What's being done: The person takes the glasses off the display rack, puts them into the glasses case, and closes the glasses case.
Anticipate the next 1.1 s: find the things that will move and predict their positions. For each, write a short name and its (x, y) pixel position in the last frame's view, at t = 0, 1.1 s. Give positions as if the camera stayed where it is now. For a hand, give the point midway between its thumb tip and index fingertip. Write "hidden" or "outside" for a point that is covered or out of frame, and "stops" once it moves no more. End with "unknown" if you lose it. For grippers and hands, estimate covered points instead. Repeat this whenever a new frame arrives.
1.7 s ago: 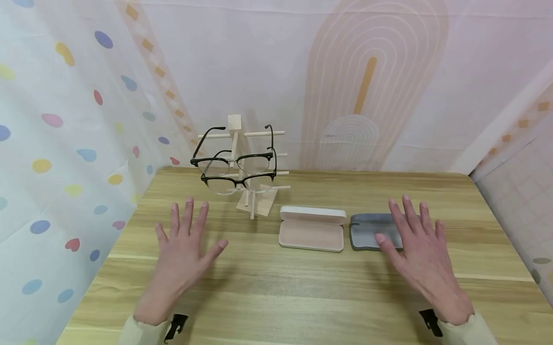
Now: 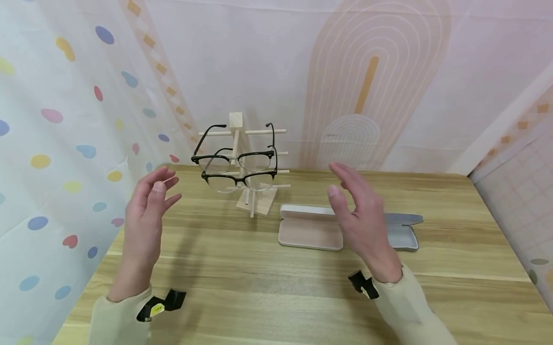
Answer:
left hand: (157, 175) (170, 152)
right hand: (317, 175) (268, 150)

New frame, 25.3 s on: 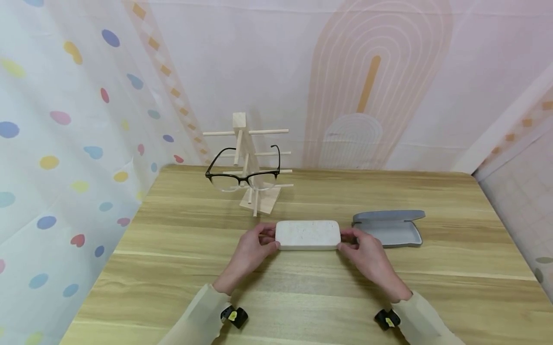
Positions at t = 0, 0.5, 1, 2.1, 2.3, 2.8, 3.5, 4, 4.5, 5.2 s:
left hand: (266, 235) (266, 232) (267, 229) (235, 221) (219, 215) (186, 202) (178, 180) (185, 173) (191, 171) (191, 170)
right hand: (325, 238) (326, 235) (330, 232) (328, 219) (324, 215) (314, 206) (299, 192) (292, 183) (280, 174) (270, 167)

